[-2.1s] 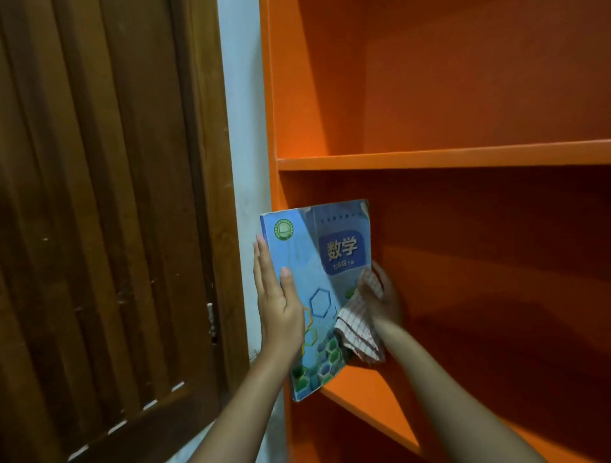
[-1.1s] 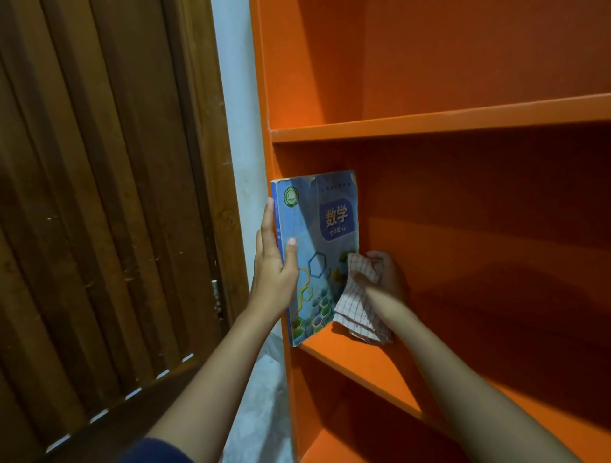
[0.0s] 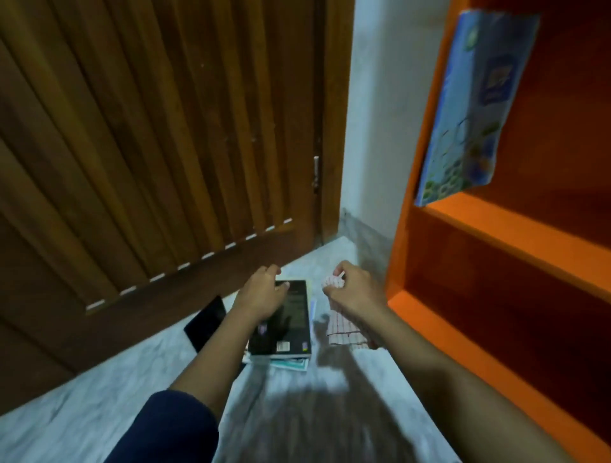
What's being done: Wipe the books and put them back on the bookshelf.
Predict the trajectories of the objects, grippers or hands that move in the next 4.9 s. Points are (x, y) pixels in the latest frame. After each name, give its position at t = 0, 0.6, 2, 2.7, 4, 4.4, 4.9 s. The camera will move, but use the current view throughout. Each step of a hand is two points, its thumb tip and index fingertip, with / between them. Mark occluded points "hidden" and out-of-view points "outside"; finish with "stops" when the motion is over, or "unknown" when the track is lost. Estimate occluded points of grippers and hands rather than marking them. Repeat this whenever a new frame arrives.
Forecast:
checkered cloth: (344, 320) (308, 362) (391, 298) (460, 185) (447, 270) (450, 313) (436, 338)
black Cyber Law book: (283, 319) (278, 317) (331, 243) (418, 235) (368, 199) (375, 225) (380, 253)
left hand: (287, 281)/(279, 272) (265, 329)/(263, 329) (297, 219)/(280, 191) (362, 206)/(355, 158) (309, 191)/(290, 150) (309, 196)/(297, 154) (384, 221)/(347, 167)
right hand: (323, 285)/(333, 277) (297, 327)/(301, 326) (398, 269)/(411, 255) (495, 146)/(492, 126) (454, 230)/(464, 193) (427, 267)/(441, 213) (419, 289)/(443, 241)

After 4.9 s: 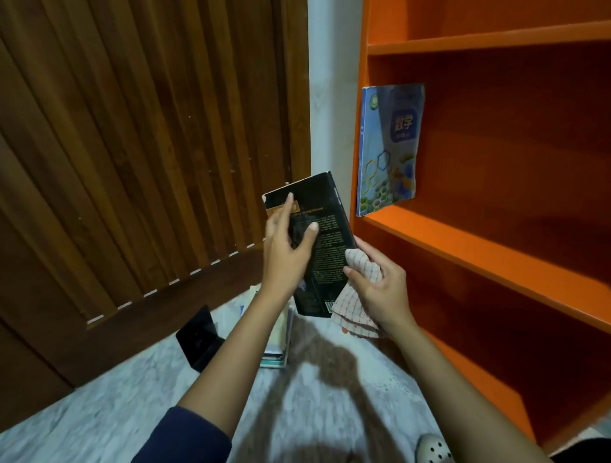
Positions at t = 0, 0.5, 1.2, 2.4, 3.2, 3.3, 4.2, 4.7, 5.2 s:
checkered cloth: (355, 298) (329, 303) (327, 273) (347, 263) (403, 218) (413, 203) (405, 183) (405, 192) (390, 215)
black Cyber Law book: (315, 243) (313, 237) (323, 264) (312, 233) (365, 191) (382, 180) (390, 161) (387, 162) (396, 160)
left hand: (315, 222)/(290, 189) (313, 216)/(278, 178) (280, 214)/(270, 188) (262, 191)/(247, 174) (328, 136)/(320, 109) (343, 131)/(339, 103) (380, 140)/(366, 109) (377, 140)/(366, 110) (345, 166)/(335, 154)
right hand: (344, 267)/(355, 234) (335, 290)/(331, 248) (335, 235)/(336, 235) (358, 231)/(358, 236) (397, 182)/(403, 163) (410, 168)/(421, 149) (411, 151)/(424, 137) (411, 162)/(419, 156) (389, 180)/(388, 179)

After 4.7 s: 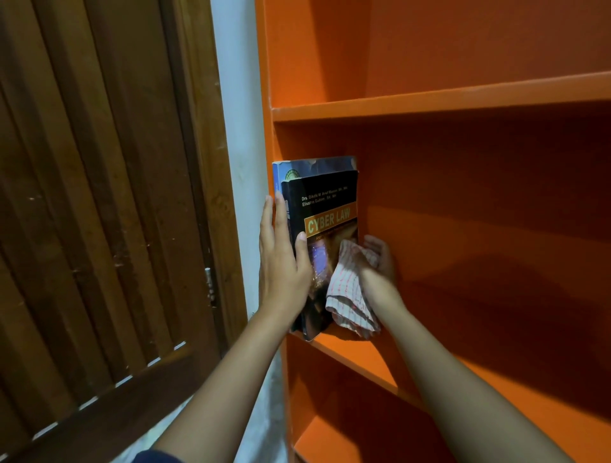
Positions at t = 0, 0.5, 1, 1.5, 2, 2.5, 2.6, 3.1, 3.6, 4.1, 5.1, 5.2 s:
checkered cloth: (350, 289) (330, 350) outside outside outside outside outside outside outside outside outside outside
black Cyber Law book: (323, 248) (309, 277) stops
left hand: (301, 230)/(279, 191) (251, 277)/(240, 254) outside outside outside outside outside outside outside/(38, 404) outside/(22, 435) outside outside/(0, 435)
right hand: (353, 250)/(362, 240) (323, 292)/(322, 290) outside outside outside outside outside outside outside/(221, 442) outside outside outside

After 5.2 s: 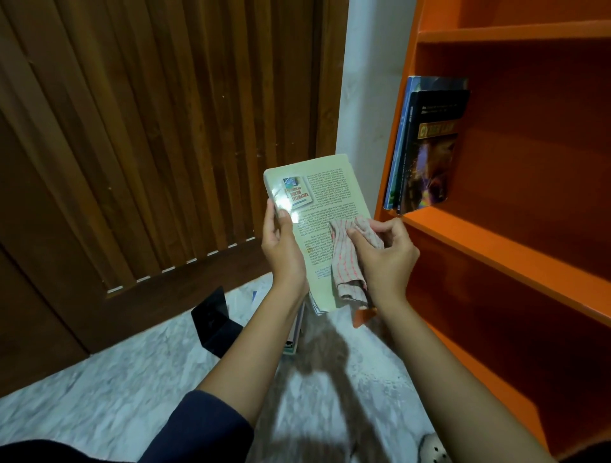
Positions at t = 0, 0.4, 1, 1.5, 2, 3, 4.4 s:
checkered cloth: (349, 260) (334, 250) (314, 187) (335, 234) (351, 260) (360, 268) (339, 281)
pale green Kompilasi Hukum Telematika book: (323, 231) (314, 228) (324, 241) (298, 229) (299, 231) (318, 236) (307, 258)
left hand: (286, 212)/(274, 199) (282, 208)/(271, 194) (291, 208)/(280, 188) (272, 214)/(254, 201) (267, 218)/(255, 204) (290, 218)/(277, 195) (282, 209)/(242, 183)
right hand: (352, 230)/(369, 232) (323, 259)/(351, 226) (314, 183)/(311, 164) (339, 223)/(338, 206) (355, 255)/(352, 235) (333, 278)/(355, 239) (335, 254)/(341, 237)

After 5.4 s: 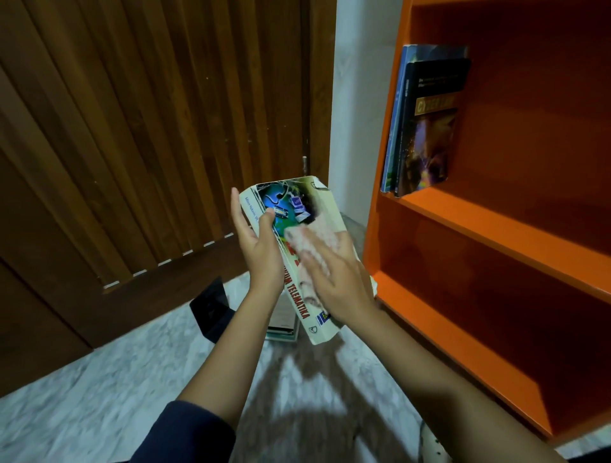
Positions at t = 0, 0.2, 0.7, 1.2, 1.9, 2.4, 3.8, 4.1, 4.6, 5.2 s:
checkered cloth: (308, 253) (336, 266) (354, 266) (465, 149) (472, 144) (457, 146) (361, 240) (316, 290) (286, 326) (294, 347)
pale green Kompilasi Hukum Telematika book: (305, 253) (291, 252) (290, 238) (407, 162) (443, 146) (428, 146) (438, 141) stops
white book with portrait: (283, 312) (283, 312) (283, 312) (283, 312) (283, 312) (283, 312) (283, 312) (283, 312) (273, 297) (274, 320)
left hand: (268, 207)/(237, 186) (253, 210)/(219, 192) (246, 196)/(213, 176) (387, 95)/(359, 59) (434, 99)/(422, 65) (428, 98)/(420, 63) (315, 219)/(307, 211) (272, 280)/(266, 275) (260, 311)/(254, 309) (254, 335)/(246, 327)
right hand: (303, 251)/(302, 223) (330, 256)/(331, 234) (350, 257)/(354, 235) (455, 133)/(452, 121) (476, 121)/(479, 124) (456, 129)/(468, 119) (349, 229)/(355, 213) (307, 284)/(312, 278) (283, 318)/(293, 305) (289, 330)/(298, 322)

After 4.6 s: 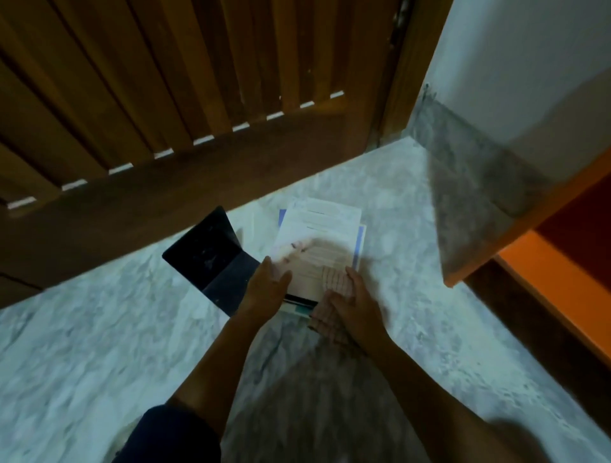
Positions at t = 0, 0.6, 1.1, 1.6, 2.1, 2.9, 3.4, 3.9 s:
checkered cloth: (332, 304) (346, 348) (350, 361) outside hidden hidden hidden hidden
white book with portrait: (313, 250) (313, 292) (313, 299) outside hidden hidden hidden hidden
left hand: (290, 271)/(280, 264) (278, 311)/(265, 292) (289, 315)/(265, 296) unknown
right hand: (330, 291)/(346, 266) (341, 320)/(355, 300) (342, 335)/(347, 308) outside unknown

